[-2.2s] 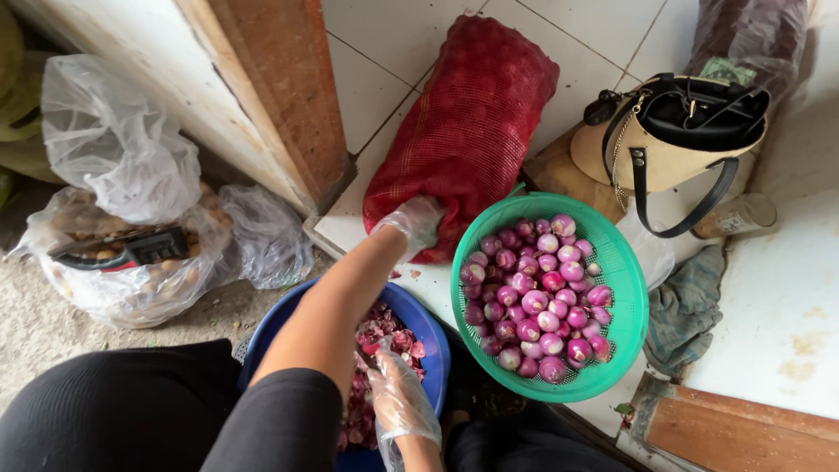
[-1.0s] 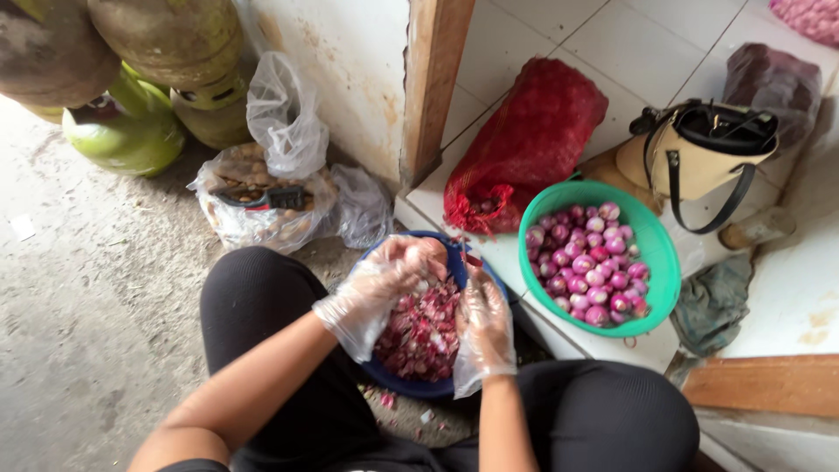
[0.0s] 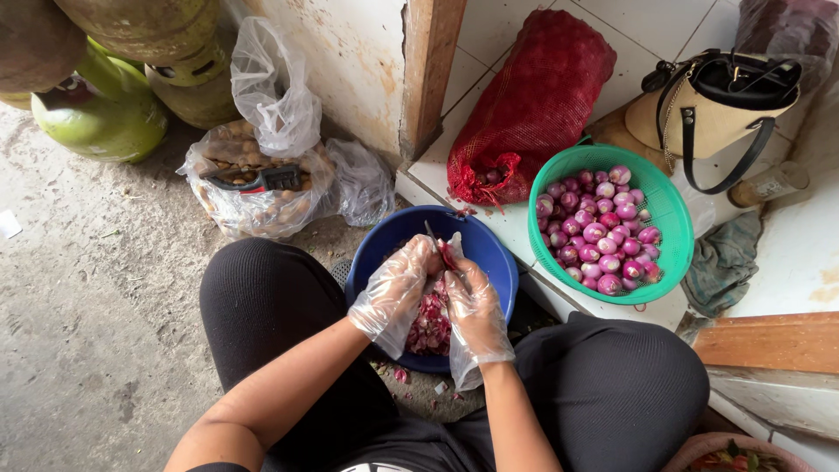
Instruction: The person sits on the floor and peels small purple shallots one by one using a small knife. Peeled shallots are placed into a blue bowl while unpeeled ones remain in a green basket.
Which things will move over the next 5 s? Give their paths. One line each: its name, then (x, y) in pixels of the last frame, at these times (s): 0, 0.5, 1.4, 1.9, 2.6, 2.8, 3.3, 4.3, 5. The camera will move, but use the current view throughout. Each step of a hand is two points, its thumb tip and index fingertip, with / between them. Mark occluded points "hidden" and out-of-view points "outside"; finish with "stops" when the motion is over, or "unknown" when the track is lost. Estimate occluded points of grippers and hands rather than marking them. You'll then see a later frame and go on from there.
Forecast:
small paring knife: (435, 244) (451, 240) (457, 244) (436, 262) (425, 255) (429, 249) (453, 235) (451, 242) (478, 254)
left hand: (424, 242)/(432, 264) (439, 246)/(450, 257) (409, 229)/(426, 244) (417, 235)/(439, 257) (422, 245)/(430, 242) (429, 247)/(438, 258) (434, 232)/(446, 253) (438, 247)/(451, 235) (449, 255)/(459, 242)
right hand: (445, 279)/(445, 263) (459, 272)/(460, 271) (463, 274)/(465, 264) (439, 289)/(443, 257) (436, 285)/(437, 259) (439, 279)/(440, 266) (459, 275)/(460, 265) (460, 278)/(461, 246) (479, 270)/(477, 250)

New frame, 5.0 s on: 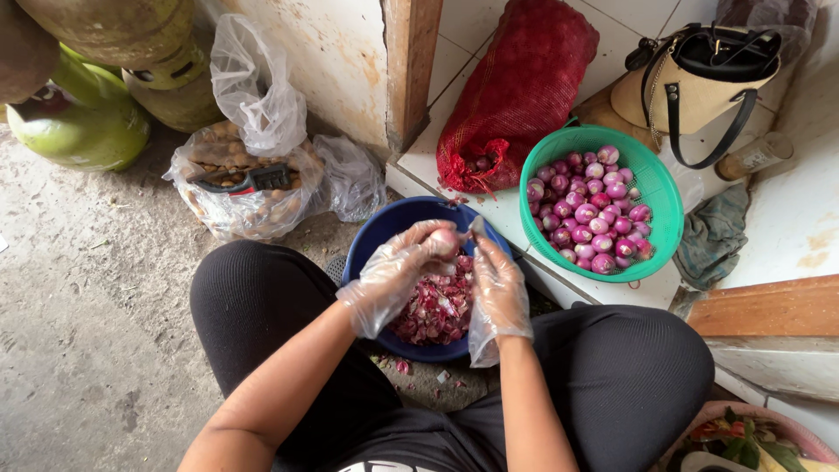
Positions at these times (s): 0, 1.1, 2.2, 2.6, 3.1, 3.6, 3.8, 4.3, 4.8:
purple shallot: (443, 243) (443, 245) (440, 246) (442, 242) (443, 244) (441, 239) (441, 240) (426, 239) (427, 242)
small paring knife: (472, 241) (453, 234) (446, 236) (457, 235) (468, 232) (455, 230) (453, 232) (480, 238) (450, 249)
left hand: (443, 243)/(452, 230) (444, 262)/(453, 223) (443, 263)/(452, 225) (440, 259)/(447, 220) (443, 258)/(450, 227) (440, 261)/(438, 225) (443, 261)/(442, 224) (438, 254)/(437, 214) (429, 262)/(431, 222)
right hand: (474, 257)/(471, 237) (460, 268)/(458, 239) (457, 266)/(453, 243) (462, 267)/(457, 242) (472, 264)/(469, 239) (457, 266)/(453, 240) (458, 269)/(456, 244) (475, 265)/(477, 238) (453, 275)/(449, 243)

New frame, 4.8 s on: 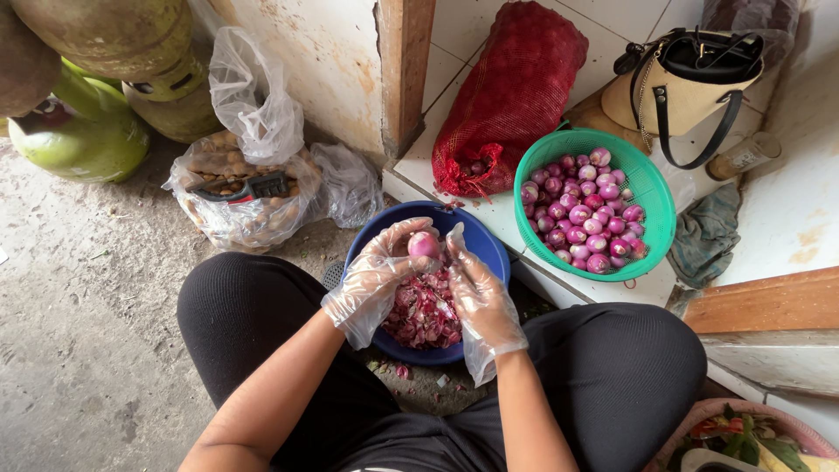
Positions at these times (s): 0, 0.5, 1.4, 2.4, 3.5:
small paring knife: (447, 252) (434, 243) (462, 249) (443, 236) (470, 239)
left hand: (426, 264)/(428, 226) (435, 270)/(435, 230) (419, 240)/(427, 215) (433, 264)/(435, 229) (431, 263)/(433, 225)
right hand: (450, 277)/(445, 246) (449, 272)/(445, 244) (459, 271)/(458, 238) (452, 268)/(447, 243) (468, 261)/(465, 236)

